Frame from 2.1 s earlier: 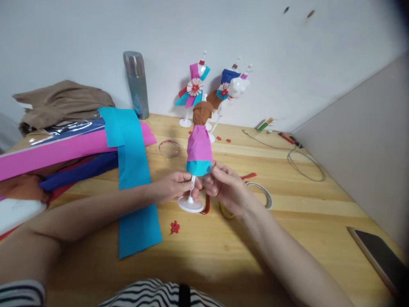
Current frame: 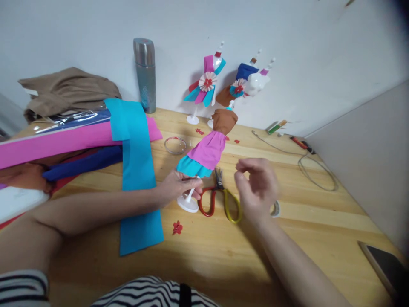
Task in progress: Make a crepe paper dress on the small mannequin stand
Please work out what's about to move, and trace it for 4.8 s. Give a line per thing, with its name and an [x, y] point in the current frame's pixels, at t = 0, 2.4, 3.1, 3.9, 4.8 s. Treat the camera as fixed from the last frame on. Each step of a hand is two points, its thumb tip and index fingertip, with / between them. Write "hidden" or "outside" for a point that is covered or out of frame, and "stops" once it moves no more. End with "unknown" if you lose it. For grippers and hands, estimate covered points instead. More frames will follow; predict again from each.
small mannequin stand with brown, pink and turquoise paper dress: [206, 155] [219, 164] [192, 187] [187, 198] [187, 196]
left hand: [204, 181]/[201, 185] [191, 173]/[190, 176] [192, 182]/[180, 182] [190, 190]/[184, 192] [191, 184]/[183, 189]
right hand: [232, 172]/[234, 162] [215, 184]/[213, 191] [184, 199]/[183, 210] [199, 186]/[205, 196] [203, 182]/[206, 188]

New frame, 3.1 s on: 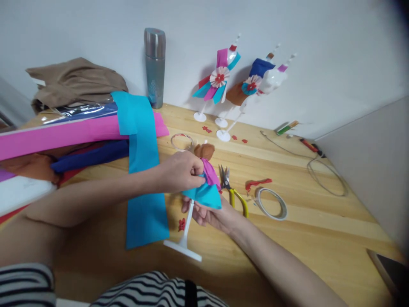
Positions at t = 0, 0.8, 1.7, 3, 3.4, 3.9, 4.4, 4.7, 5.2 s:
small mannequin stand with brown, pink and turquoise paper dress: [201, 186] [194, 196] stops
left hand: [201, 180]/[190, 179] [198, 189]/[191, 190] [199, 182]/[191, 187] [202, 185]/[197, 188] [201, 184]/[198, 188] [204, 185]/[199, 189] [200, 181]/[196, 185] [202, 182]/[197, 185] [199, 181]/[193, 181]
right hand: [193, 198]/[191, 208] [207, 185]/[213, 195] [212, 181]/[214, 187] [204, 182]/[209, 189] [207, 181]/[212, 188] [205, 182]/[210, 188] [209, 175]/[213, 184] [203, 184]/[213, 193] [208, 180]/[214, 190]

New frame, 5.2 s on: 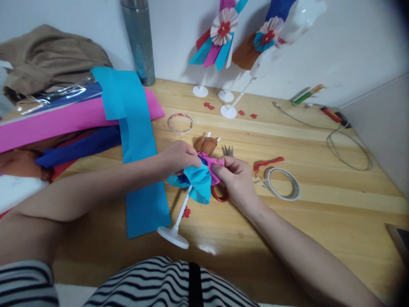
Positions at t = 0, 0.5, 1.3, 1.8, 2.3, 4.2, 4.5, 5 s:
small mannequin stand with brown, pink and turquoise paper dress: [196, 180] [196, 180] [195, 178] [196, 179] [197, 180] [203, 182] [204, 182] [207, 186]
right hand: [210, 164]/[217, 175] [204, 168]/[215, 177] [210, 163]/[216, 176] [210, 163]/[217, 174] [209, 173]/[220, 184] [211, 182]/[202, 165] [224, 175]/[219, 169] [215, 172]/[219, 177]

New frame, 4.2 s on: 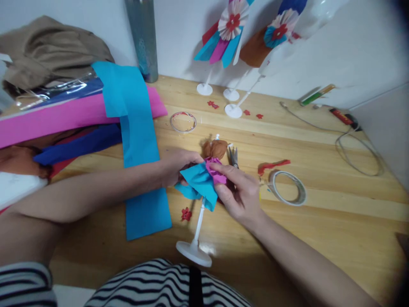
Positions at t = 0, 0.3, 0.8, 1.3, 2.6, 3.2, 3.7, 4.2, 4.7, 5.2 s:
small mannequin stand with brown, pink and turquoise paper dress: [206, 184] [207, 185] [210, 189] [211, 189] [214, 190] [213, 190] [213, 190] [212, 191] stops
left hand: [205, 165]/[200, 169] [204, 169]/[199, 170] [213, 176]/[205, 179] [210, 178]/[204, 180] [210, 172]/[202, 183] [209, 170]/[205, 181] [209, 172]/[202, 179] [211, 173]/[198, 176] [212, 176]/[201, 179] [211, 188]/[194, 186]
right hand: [214, 185]/[206, 167] [228, 179]/[223, 172] [219, 175]/[223, 180] [227, 167]/[232, 175] [229, 166]/[234, 173] [227, 169]/[226, 178] [239, 176]/[219, 181] [230, 190]/[214, 180] [226, 163]/[227, 164] [209, 154]/[222, 131]

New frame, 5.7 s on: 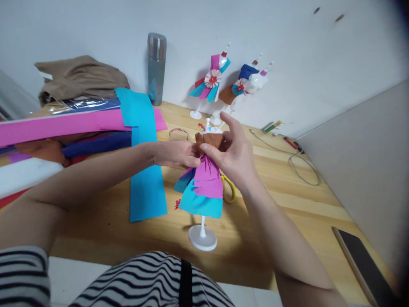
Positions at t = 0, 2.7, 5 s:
small mannequin stand with brown, pink and turquoise paper dress: [206, 182] [188, 174] [190, 180]
scissors with red and yellow handles: [228, 186] [233, 221] [249, 224]
left hand: [205, 167]/[205, 151] [193, 154]/[189, 155] [200, 164]/[196, 161]
right hand: [199, 144]/[216, 113] [227, 209]/[202, 211] [235, 213]/[213, 217]

